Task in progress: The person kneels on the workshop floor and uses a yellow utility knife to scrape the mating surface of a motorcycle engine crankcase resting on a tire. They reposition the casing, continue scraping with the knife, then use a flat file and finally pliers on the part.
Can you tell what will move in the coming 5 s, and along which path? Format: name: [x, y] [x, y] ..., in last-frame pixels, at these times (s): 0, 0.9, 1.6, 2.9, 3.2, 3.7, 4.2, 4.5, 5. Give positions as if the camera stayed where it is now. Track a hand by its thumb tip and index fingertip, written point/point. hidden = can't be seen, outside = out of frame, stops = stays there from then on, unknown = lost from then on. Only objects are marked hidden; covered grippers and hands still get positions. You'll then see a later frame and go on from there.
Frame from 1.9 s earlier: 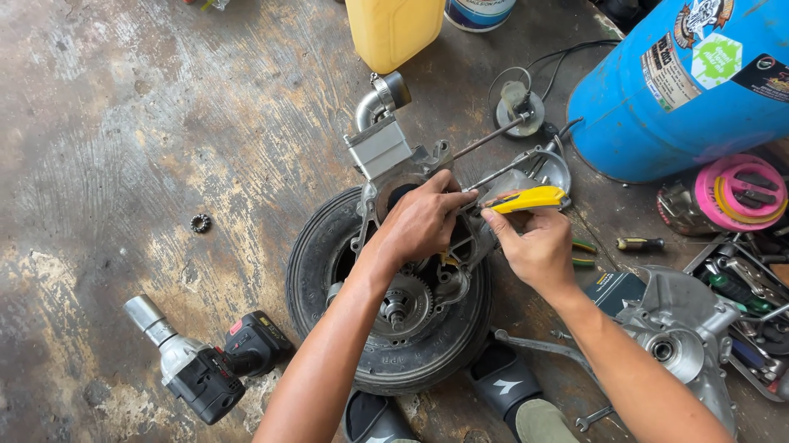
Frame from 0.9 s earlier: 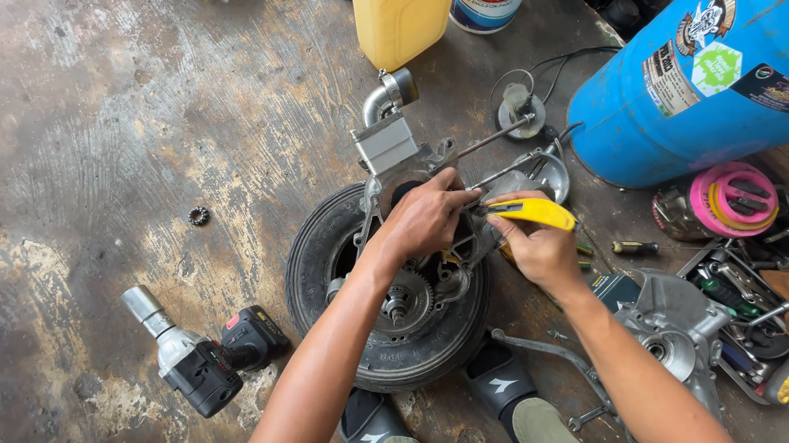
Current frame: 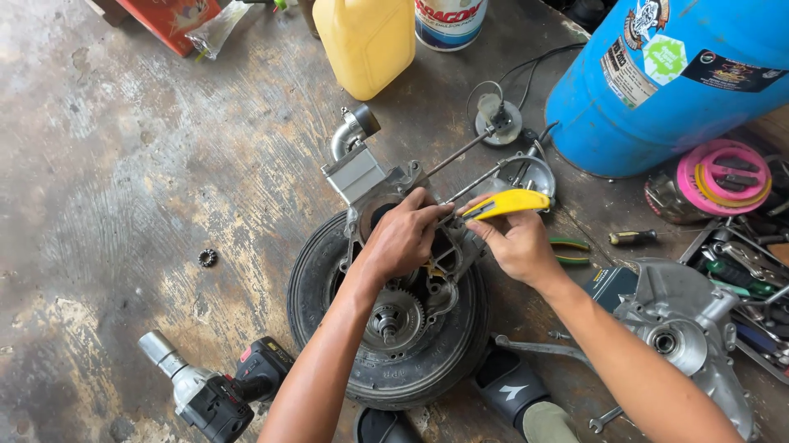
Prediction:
yellow utility knife: [505, 204] [515, 207] [521, 190] [497, 197] [497, 198] [484, 200] [466, 194] [470, 195] [446, 203]
left hand: [432, 221]/[449, 209] [442, 226]/[451, 206] [452, 218]/[453, 208] [225, 165]/[209, 147] [311, 198]/[323, 181] [333, 199]/[330, 175] [326, 198]/[327, 176] stops
right hand: [464, 225]/[467, 208] [472, 223]/[476, 204] [486, 213]/[481, 195] [468, 226]/[461, 203] [468, 227]/[461, 204] [470, 223]/[453, 211] [452, 215]/[440, 207] [455, 216]/[451, 214] [448, 222]/[454, 225]

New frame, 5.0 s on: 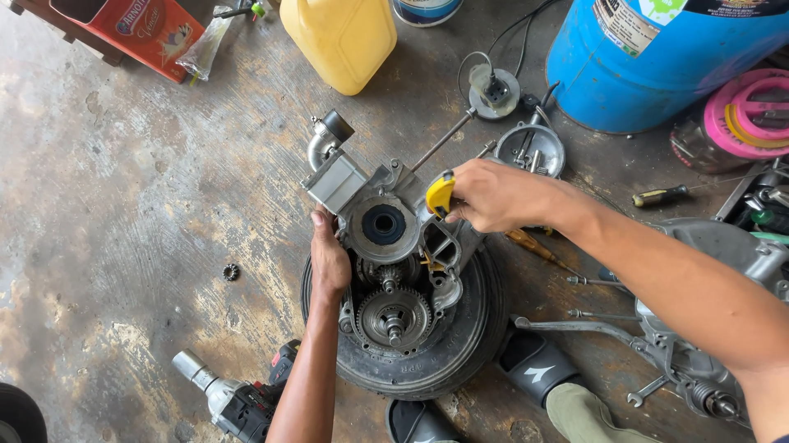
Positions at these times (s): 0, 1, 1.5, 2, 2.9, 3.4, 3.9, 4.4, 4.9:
yellow utility knife: [440, 194] [468, 184] [505, 208] [493, 249] [483, 255] [493, 209] [496, 251] [504, 238] [482, 182]
right hand: [444, 214]/[452, 216] [455, 214]/[449, 205] [460, 225]/[458, 206] [455, 230]/[469, 226] [447, 230]/[466, 229] [460, 222]/[459, 216] [456, 232]/[473, 229] [454, 227]/[470, 218] [456, 220]/[455, 205]

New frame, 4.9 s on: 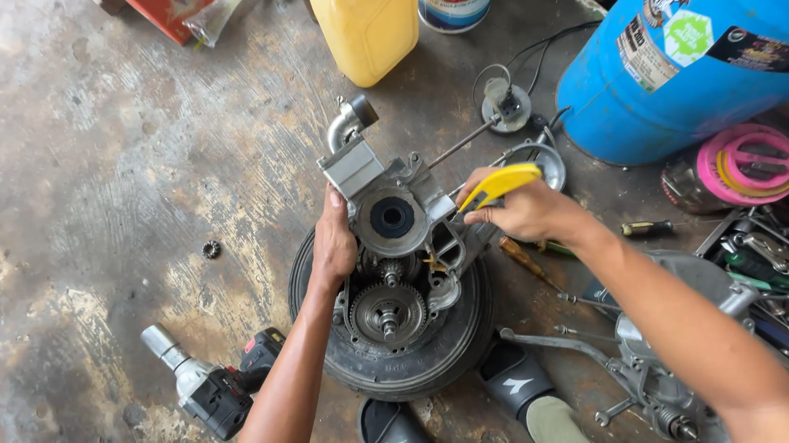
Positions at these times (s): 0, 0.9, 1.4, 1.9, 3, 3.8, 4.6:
yellow utility knife: [498, 186] [510, 222] [504, 197] [544, 214] [614, 218] [614, 212] [570, 251]
left hand: [334, 189]/[336, 166] [333, 191]/[337, 166] [335, 187]/[338, 165] [325, 194]/[325, 167] [522, 292]/[494, 328] [498, 283]/[485, 226] [491, 271]/[467, 204]
right hand: [467, 219]/[467, 206] [480, 228]/[487, 213] [474, 217]/[481, 207] [496, 211]/[506, 203] [551, 246]/[551, 230] [550, 218]/[555, 205] [531, 241]/[532, 218]

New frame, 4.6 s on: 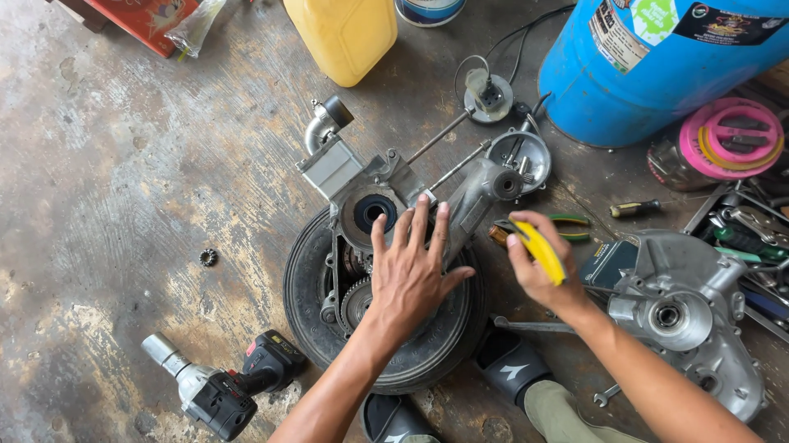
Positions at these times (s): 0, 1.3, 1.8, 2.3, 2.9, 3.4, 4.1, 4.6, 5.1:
yellow utility knife: [536, 249] hidden [520, 275] stops
flat file with yellow and black handle: hidden outside outside outside outside outside [630, 283] [747, 340] outside
grey crankcase half with kick-start lever: [682, 314] [682, 314] [682, 314] [682, 314] [682, 314] [682, 314] [623, 304] [683, 322] outside
left hand: [472, 270]/[443, 205] [490, 275]/[494, 200] [682, 353]/[737, 323] [725, 327]/[751, 291] [780, 332]/[734, 315] [647, 221]/[620, 215] [528, 299]/[540, 269] [591, 308]/[616, 284] [753, 267]/[734, 245]
right hand: [512, 237]/[512, 214] [529, 278]/[533, 279] [785, 324]/outside [726, 317]/[757, 321] [704, 323]/[762, 317] [717, 250]/[731, 228] [635, 293]/[662, 284] [702, 337]/[749, 333] outside

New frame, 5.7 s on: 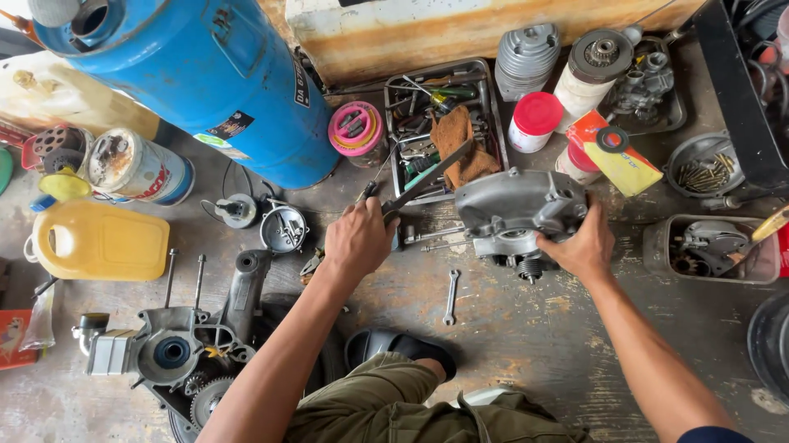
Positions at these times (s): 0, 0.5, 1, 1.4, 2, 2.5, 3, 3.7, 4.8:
flat file with yellow and black handle: [417, 186] [419, 188] [423, 191] [424, 194] [405, 178] [315, 207] [291, 248] [293, 275] [292, 306]
grey crankcase half with kick-start lever: [520, 219] [524, 225] [525, 240] [522, 237] [537, 259] stops
left hand: [392, 226]/[371, 219] [397, 227]/[376, 222] [405, 229]/[382, 225] [401, 234]/[380, 231] [389, 227]/[369, 225] [323, 262]/[306, 235] [188, 321]/[174, 313] [257, 324]/[240, 311] [197, 310]/[199, 301]
right hand: [537, 239]/[588, 191] [542, 245]/[588, 199] [530, 256]/[590, 212] [533, 251]/[588, 206] [513, 230]/[500, 229] [292, 235]/[290, 248] [299, 278]/[300, 265] [312, 299]/[302, 270] [314, 319]/[295, 293]

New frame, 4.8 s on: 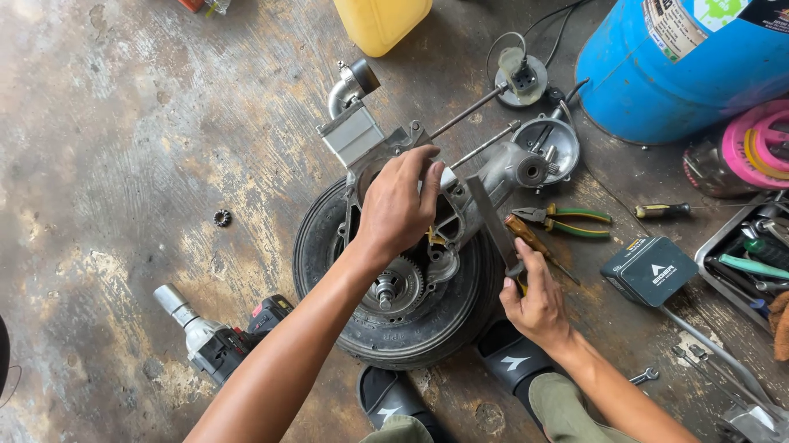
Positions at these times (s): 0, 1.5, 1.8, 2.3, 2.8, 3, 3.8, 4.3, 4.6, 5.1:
flat file with yellow and black handle: [498, 239] [522, 235] [518, 228] [516, 241] [547, 245] [564, 238] [484, 234] [472, 239] [467, 238] [462, 227]
left hand: [436, 166]/[434, 151] [526, 301]/[499, 243] [504, 292]/[494, 261] [502, 286]/[483, 267] [529, 302]/[501, 285] [532, 308]/[502, 288] [399, 208]/[366, 160] [387, 211]/[361, 170] stops
right hand: [508, 273]/[516, 232] [531, 282]/[511, 238] [518, 287]/[502, 248] [521, 303]/[507, 293] [532, 273]/[529, 221] [547, 266]/[513, 270] [497, 269]/[489, 235] [486, 276]/[476, 243] [483, 278]/[472, 243] [481, 269]/[466, 235]

